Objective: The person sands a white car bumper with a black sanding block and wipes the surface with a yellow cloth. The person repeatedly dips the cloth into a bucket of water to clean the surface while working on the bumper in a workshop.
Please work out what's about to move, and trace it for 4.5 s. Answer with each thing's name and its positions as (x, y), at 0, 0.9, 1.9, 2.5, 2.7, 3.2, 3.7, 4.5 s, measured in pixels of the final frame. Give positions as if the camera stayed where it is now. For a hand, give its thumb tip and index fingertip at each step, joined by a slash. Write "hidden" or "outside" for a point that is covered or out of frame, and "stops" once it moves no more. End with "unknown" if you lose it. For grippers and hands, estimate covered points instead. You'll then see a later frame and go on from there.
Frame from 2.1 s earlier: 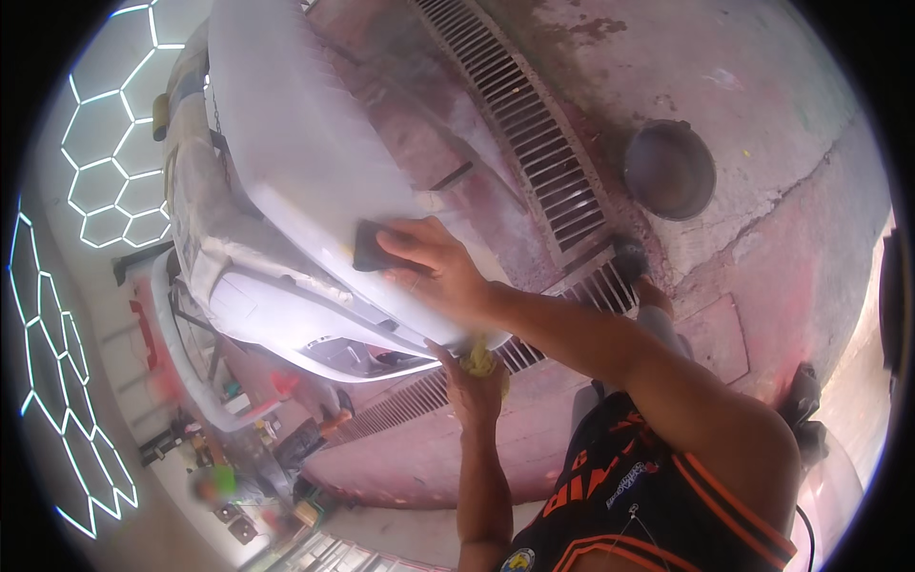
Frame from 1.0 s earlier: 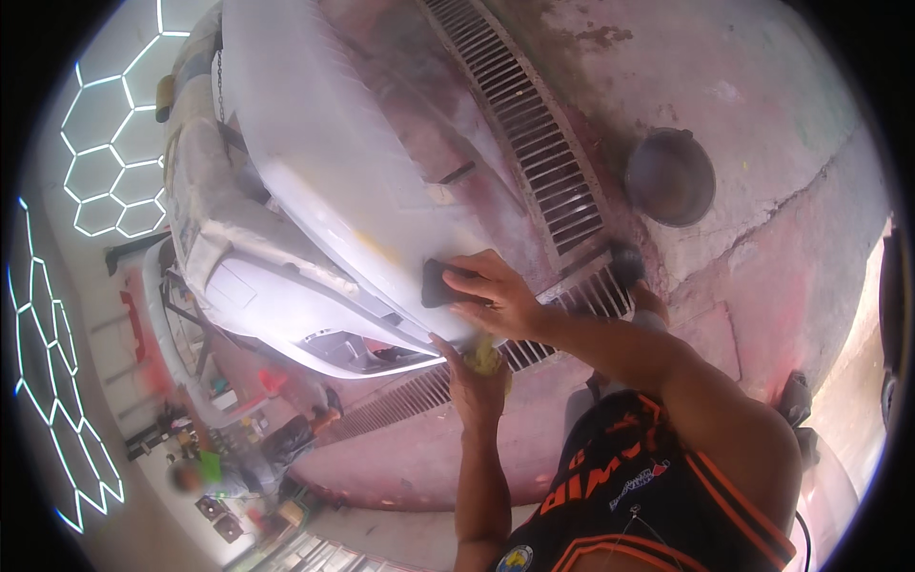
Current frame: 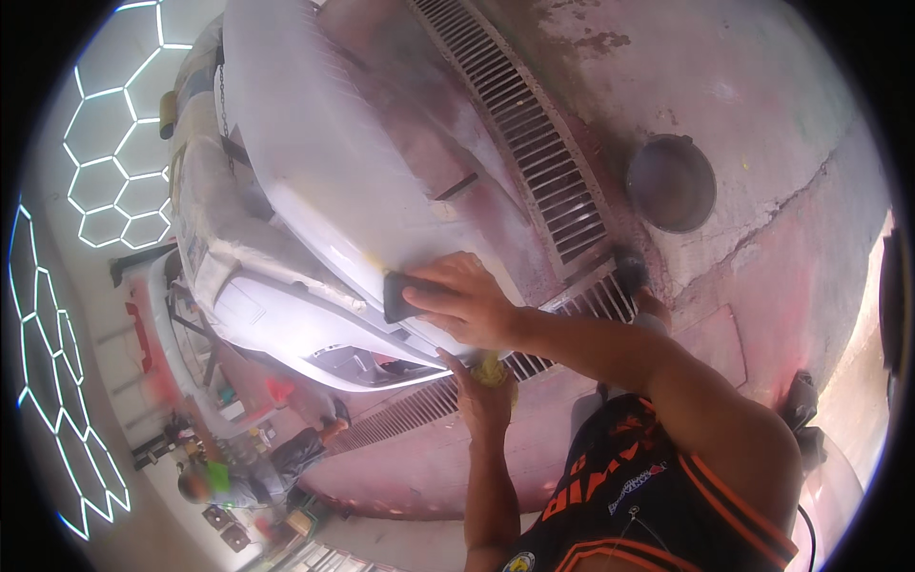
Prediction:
black sanding block: (405, 296) (376, 277) (373, 250) (391, 272) (339, 240) (357, 229) (364, 243) (384, 240)
right hand: (416, 317)/(396, 294) (412, 289)/(378, 278) (387, 283)/(370, 239) (413, 299)/(388, 281) (381, 262)/(340, 246) (373, 262)/(360, 213) (381, 280)/(366, 240) (412, 262)/(381, 242)

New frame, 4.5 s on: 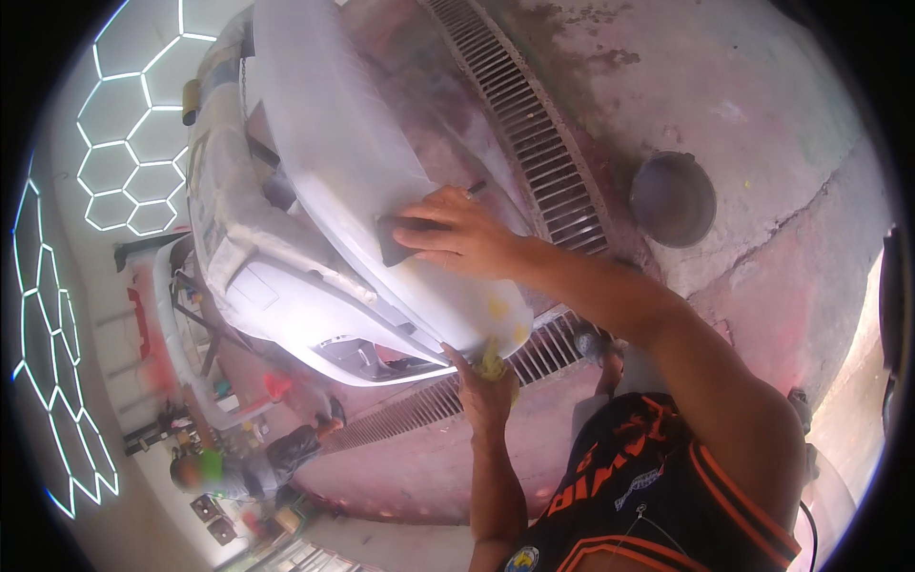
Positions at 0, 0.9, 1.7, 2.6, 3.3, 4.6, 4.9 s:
black sanding block: (397, 239) (392, 229) (444, 282) (427, 282) (438, 275) (404, 258) (420, 264)
right hand: (422, 261)/(395, 240) (412, 258)/(395, 222) (457, 311)/(449, 276) (437, 310)/(429, 281) (438, 307)/(441, 265) (413, 290)/(407, 248) (420, 290)/(414, 248)

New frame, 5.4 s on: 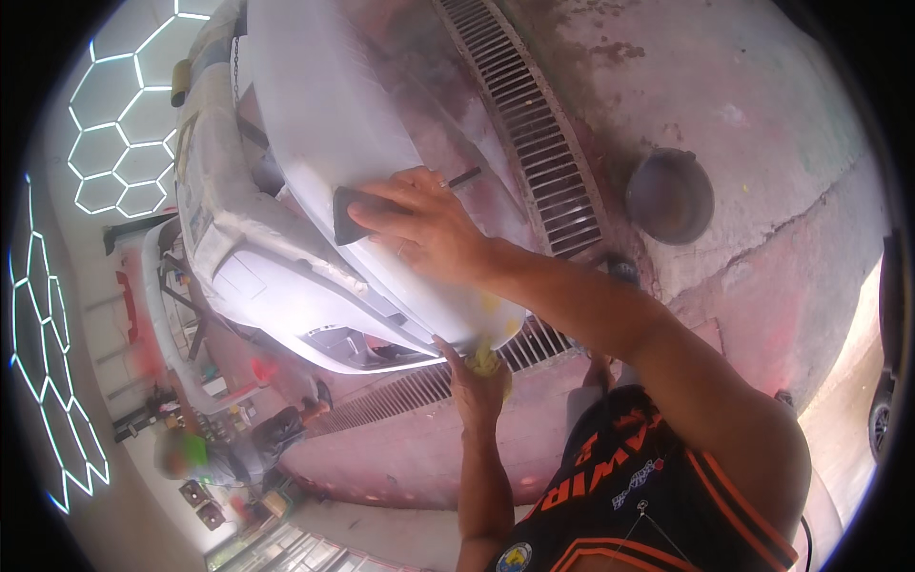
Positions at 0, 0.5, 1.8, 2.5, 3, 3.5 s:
black sanding block: (353, 214) (451, 255) (368, 233) (388, 249) (565, 235) (618, 218)
yellow cloth: (483, 359) (486, 360) (484, 358) (481, 365) (328, 211) (361, 213)
left hand: (499, 364)/(432, 341) (499, 366)/(431, 341) (500, 362)/(435, 339) (497, 370)/(434, 341) (321, 210)/(320, 170) (408, 239)/(404, 232)
right hand: (377, 243)/(351, 217) (461, 282)/(450, 251) (392, 261)/(363, 242) (418, 275)/(385, 259) (570, 258)/(568, 225) (621, 236)/(626, 205)

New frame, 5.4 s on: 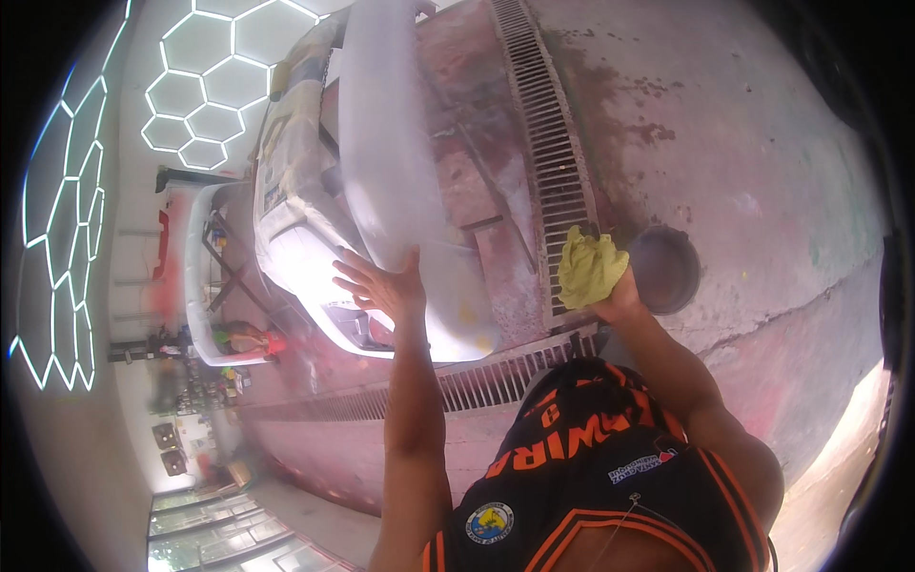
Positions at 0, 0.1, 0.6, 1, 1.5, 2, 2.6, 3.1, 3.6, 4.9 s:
black sanding block: hidden hidden hidden hidden hidden hidden hidden (497, 285) (410, 224) (414, 273)
yellow cloth: (590, 267) (598, 268) (619, 261) (609, 258) (615, 260) (617, 255) (613, 257) (482, 314) (445, 343) (444, 345)
left hand: (420, 248)/(347, 250) (410, 250)/(339, 244) (404, 252)/(334, 255) (407, 274)/(339, 280) (383, 209)/(307, 209) (404, 254)/(330, 259) (403, 256)/(333, 262) (450, 321)/(455, 288) (449, 339)/(425, 325) (450, 339)/(427, 330)
right hand: (611, 244)/(583, 242) (621, 245)/(594, 240) (639, 244)/(615, 237) (630, 240)/(606, 232) (636, 244)/(614, 237) (637, 238)/(614, 231) (634, 240)/(612, 233) (500, 295)/(494, 274) (417, 245)/(416, 209) (425, 292)/(404, 269)

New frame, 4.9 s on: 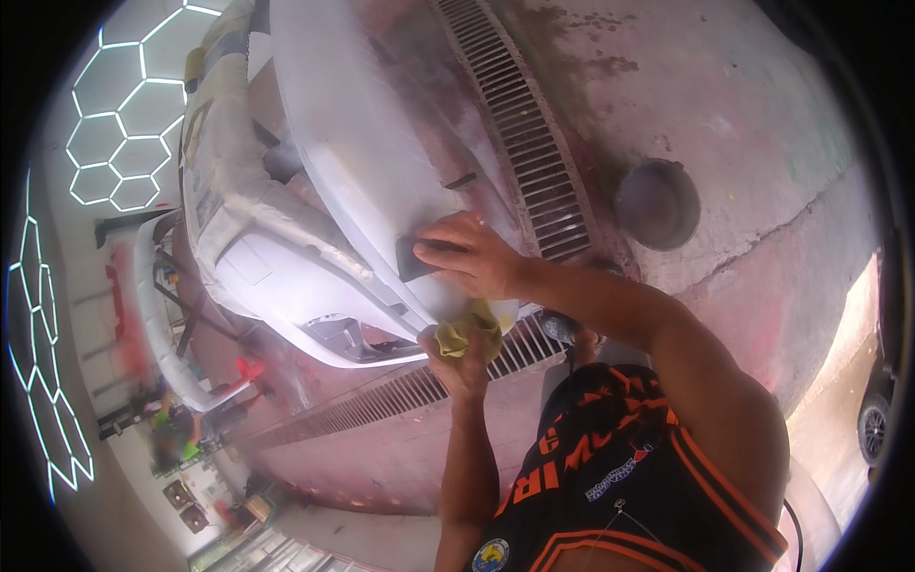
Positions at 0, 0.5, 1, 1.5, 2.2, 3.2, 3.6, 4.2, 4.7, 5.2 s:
black sanding block: (417, 257) (424, 220) (373, 220) (397, 232) (421, 234) (461, 206) (403, 186) (412, 151) (383, 192) (378, 197)
right hand: (435, 279)/(408, 256) (436, 251)/(421, 217) (401, 251)/(385, 221) (412, 262)/(397, 228) (422, 259)/(409, 238) (460, 239)/(451, 215) (428, 212)/(396, 217) (439, 166)/(411, 147) (421, 203)/(387, 197) (395, 233)/(385, 191)

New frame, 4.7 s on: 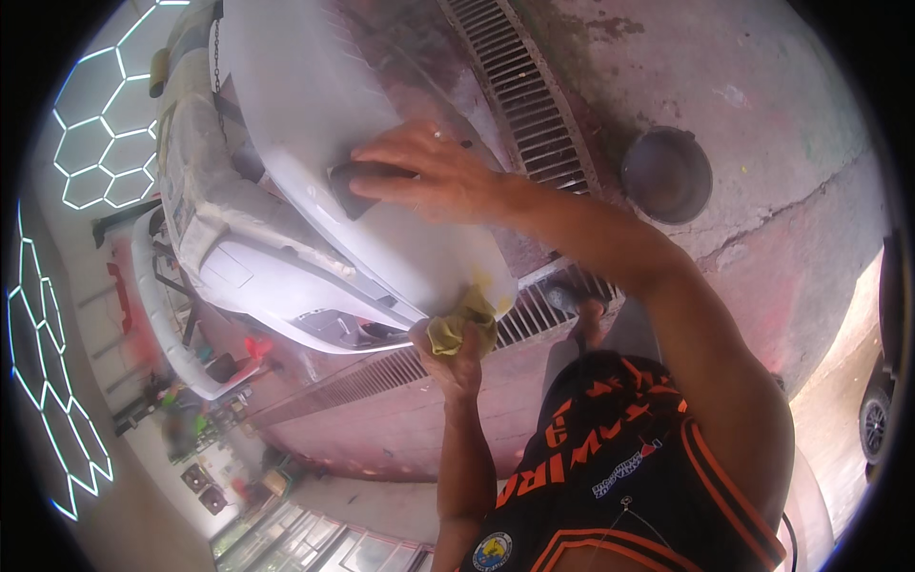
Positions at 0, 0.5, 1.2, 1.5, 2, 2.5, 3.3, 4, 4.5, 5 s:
black sanding block: (355, 187) (348, 195) (383, 246) (463, 245) (563, 215) (593, 211) (653, 180) (677, 192) (683, 189) (720, 238)
yellow cloth: (462, 329) (457, 330) (417, 364) (373, 315) (396, 298) (340, 249) (398, 309) (435, 295) (420, 281) (409, 321)
left hand: (468, 325)/(434, 319) (464, 327)/(429, 320) (428, 356)/(359, 317) (378, 321)/(307, 239) (399, 317)/(381, 234) (337, 267)/(309, 169) (435, 305)/(408, 239) (432, 312)/(395, 238) (423, 301)/(380, 229) (466, 318)/(430, 262)
right hand: (400, 194)/(357, 196) (372, 232)/(354, 189) (397, 271)/(379, 242) (472, 268)/(461, 243) (564, 238)/(565, 203) (596, 228)/(599, 197) (649, 186)/(653, 161) (674, 203)/(679, 180) (677, 200)/(684, 176) (714, 241)/(722, 225)

